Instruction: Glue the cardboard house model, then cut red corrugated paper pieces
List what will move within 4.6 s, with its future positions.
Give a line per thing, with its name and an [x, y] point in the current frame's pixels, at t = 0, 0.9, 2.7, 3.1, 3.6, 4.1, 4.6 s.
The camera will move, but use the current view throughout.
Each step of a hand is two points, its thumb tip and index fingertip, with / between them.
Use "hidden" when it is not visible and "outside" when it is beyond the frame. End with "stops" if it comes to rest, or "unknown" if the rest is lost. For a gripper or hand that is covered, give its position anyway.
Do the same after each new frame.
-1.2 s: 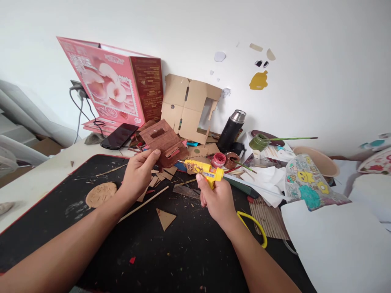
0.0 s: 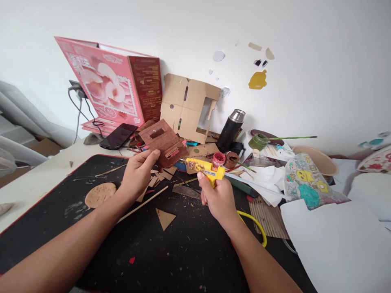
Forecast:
yellow hot glue gun: [205, 168] [208, 166] stops
right hand: [198, 173]/[203, 195] [201, 170]/[205, 193] stops

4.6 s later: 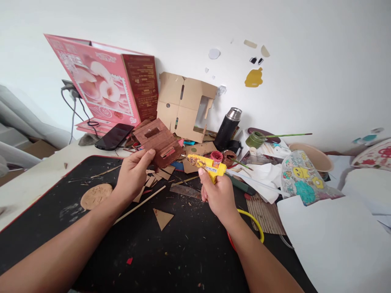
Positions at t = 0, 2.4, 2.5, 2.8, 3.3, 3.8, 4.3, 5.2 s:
yellow hot glue gun: [206, 164] [210, 162] [210, 162] [210, 162] [210, 162] [209, 163] [204, 166] [163, 194]
brown cardboard wall panel with window: [158, 142] hidden [158, 141] [158, 140] [158, 140] [158, 141] [156, 140] [137, 128]
right hand: [199, 168]/[205, 194] [201, 166]/[208, 194] [201, 167]/[208, 193] [201, 167]/[207, 195] [202, 167]/[207, 194] [201, 167]/[206, 193] [197, 172]/[200, 192] [153, 194]/[160, 208]

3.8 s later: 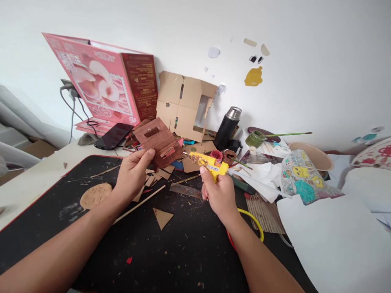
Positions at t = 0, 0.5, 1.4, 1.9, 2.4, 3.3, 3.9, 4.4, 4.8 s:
yellow hot glue gun: [209, 162] [203, 165] [162, 193] [163, 207] [157, 206] stops
brown cardboard wall panel with window: [158, 141] [155, 139] [136, 128] [148, 135] [167, 152] [198, 155] [214, 150] [213, 149] [208, 152]
red boat-shaped cardboard base: hidden hidden [170, 151] [170, 151] [170, 151] [170, 151] [170, 151] [171, 153] [190, 179]
left hand: [154, 150]/[155, 164] [151, 147]/[152, 159] [132, 137]/[136, 154] [144, 143]/[145, 159] [161, 157]/[157, 173] [142, 137]/[146, 143] [165, 164]/[163, 160] [160, 158]/[161, 160] [176, 175]/[173, 179]
right hand: [200, 166]/[206, 193] [196, 171]/[199, 191] [153, 193]/[160, 207] [170, 211]/[175, 213] [195, 169]/[194, 178] [205, 154]/[209, 168] [222, 151]/[221, 165] [222, 150]/[221, 165] [214, 154]/[216, 168]

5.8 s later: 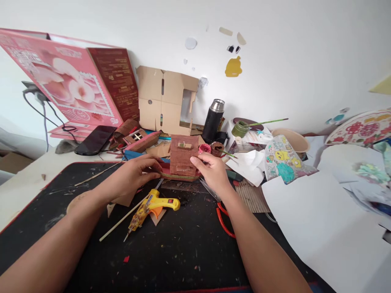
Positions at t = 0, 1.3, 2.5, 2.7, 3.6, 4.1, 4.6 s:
brown cardboard wall panel with window: [184, 155] [182, 160] [180, 161] [180, 162] [180, 164] [176, 158] [175, 154]
left hand: [164, 173]/[162, 175] [161, 173]/[160, 175] [168, 177]/[171, 176] [169, 176]/[170, 177] [169, 176]/[170, 177] [168, 172]/[167, 173] [165, 169]/[164, 170]
right hand: [191, 157]/[197, 169] [187, 164]/[198, 174] [185, 168]/[197, 178] [185, 169]/[197, 179] [185, 170]/[200, 179] [188, 166]/[191, 168] [184, 174]/[188, 170]

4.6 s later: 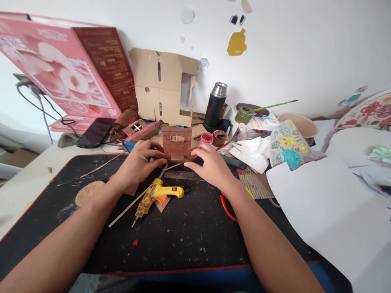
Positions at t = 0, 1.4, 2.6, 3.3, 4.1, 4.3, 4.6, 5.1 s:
brown cardboard wall panel with window: [177, 143] [179, 151] [179, 150] [165, 140] [170, 143] [174, 145] [176, 146] [180, 147]
red boat-shaped cardboard base: [176, 161] [177, 167] [176, 166] [176, 150] [177, 155] [177, 160] [178, 161] [178, 163]
left hand: [167, 159]/[167, 159] [174, 167]/[176, 164] [169, 167]/[172, 156] [162, 153]/[163, 155] [164, 156]/[167, 157] [167, 158]/[170, 159] [168, 160]/[171, 161] [168, 160]/[171, 162]
right hand: [186, 163]/[190, 159] [184, 167]/[186, 169] [185, 165]/[186, 168] [199, 143]/[197, 143] [190, 153]/[190, 150] [186, 160]/[187, 161] [187, 159]/[188, 164] [188, 158]/[190, 164]

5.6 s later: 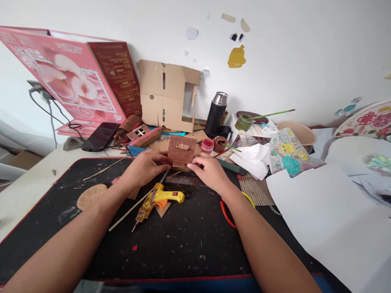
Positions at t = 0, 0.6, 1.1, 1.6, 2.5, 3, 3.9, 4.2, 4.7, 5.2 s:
right hand: [188, 164]/[191, 170] [187, 165]/[190, 171] [183, 171]/[179, 164] [183, 172]/[178, 165] [183, 173]/[178, 166] [184, 172]/[185, 172] [185, 171]/[188, 173] [185, 171]/[189, 174] [187, 165]/[184, 160] [189, 156]/[187, 155]

